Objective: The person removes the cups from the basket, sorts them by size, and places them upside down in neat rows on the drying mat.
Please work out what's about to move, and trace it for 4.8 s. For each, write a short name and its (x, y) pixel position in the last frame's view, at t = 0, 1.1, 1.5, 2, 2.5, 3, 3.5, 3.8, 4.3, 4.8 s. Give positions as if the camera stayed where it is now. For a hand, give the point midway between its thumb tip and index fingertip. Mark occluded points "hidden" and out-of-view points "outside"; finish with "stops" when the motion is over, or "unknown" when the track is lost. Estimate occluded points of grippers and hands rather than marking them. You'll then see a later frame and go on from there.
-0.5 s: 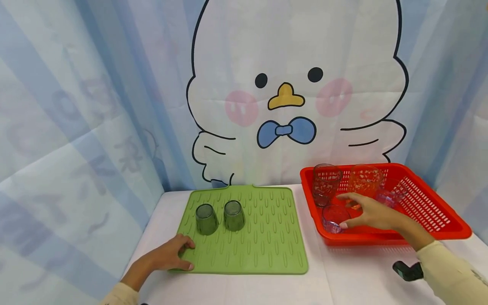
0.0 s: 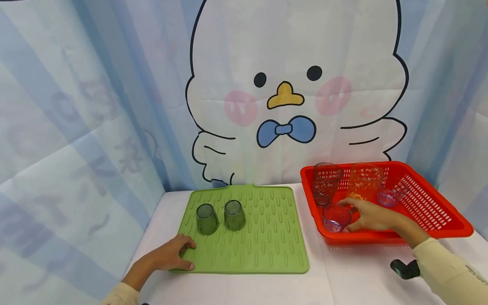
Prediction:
clear blue-tinted cup: (336, 218) (336, 217) (343, 208) (342, 200) (317, 221) (300, 244) (293, 255) (291, 255) (290, 250) (285, 249)
left hand: (198, 256) (199, 255) (207, 249) (234, 236) (264, 232) (285, 242) (291, 252) (290, 253) (289, 247) (283, 241)
right hand: (340, 217) (337, 215) (345, 206) (343, 200) (320, 220) (302, 242) (296, 253) (294, 252) (286, 260) (284, 259)

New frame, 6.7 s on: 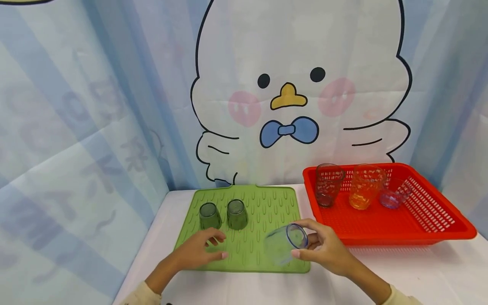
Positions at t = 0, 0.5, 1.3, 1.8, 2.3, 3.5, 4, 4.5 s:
clear blue-tinted cup: (286, 243) (284, 237) (267, 226) (267, 220) (262, 215) stops
left hand: (229, 244) (205, 248) (203, 252) stops
right hand: (292, 237) (288, 230) (269, 218) (266, 210) (262, 208) (273, 223) (327, 204) (381, 172)

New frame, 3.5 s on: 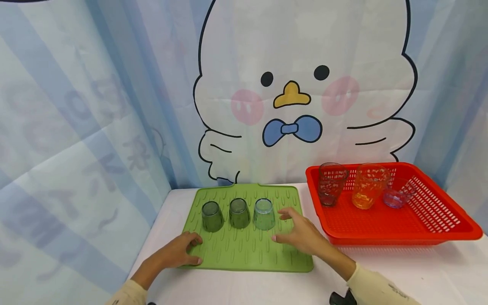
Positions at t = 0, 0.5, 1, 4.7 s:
right hand: (276, 222) (331, 203) (385, 172) unknown

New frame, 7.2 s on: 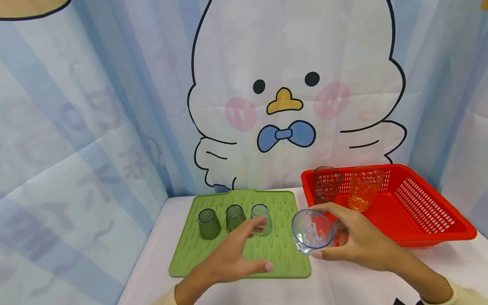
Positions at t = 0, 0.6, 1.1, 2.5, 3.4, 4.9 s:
clear blue-tinted cup: (313, 231) (293, 250) (290, 252) (284, 250) (282, 251) (278, 238)
left hand: (272, 238) (288, 250) (288, 251) (282, 248) (276, 245) (233, 253)
right hand: (311, 230) (293, 250) (290, 251) (277, 254) (290, 252) (281, 229)

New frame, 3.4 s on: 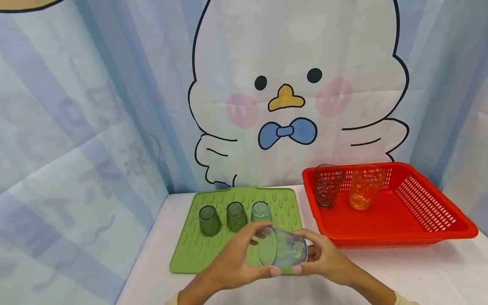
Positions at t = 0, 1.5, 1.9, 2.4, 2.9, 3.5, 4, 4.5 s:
clear blue-tinted cup: (283, 248) (279, 236) (280, 229) (284, 221) (286, 218) stops
left hand: (277, 243) (234, 250) (210, 249) (200, 252) (199, 254) stops
right hand: (291, 250) (282, 227) (280, 219) (281, 214) (284, 209) (285, 206) (288, 208) (290, 230)

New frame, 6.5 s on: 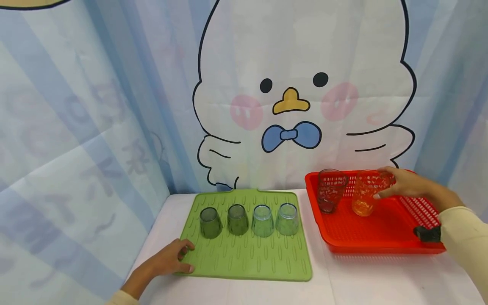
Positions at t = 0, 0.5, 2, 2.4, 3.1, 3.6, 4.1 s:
large yellow-tinted cup: (369, 193) (368, 194) (365, 189) (351, 207) (320, 243) (298, 260) (293, 261)
left hand: (196, 257) (197, 258) (216, 238) (236, 235) (273, 247) (290, 261) (291, 260)
right hand: (375, 182) (373, 183) (373, 183) (356, 203) (319, 241) (299, 259) (295, 260)

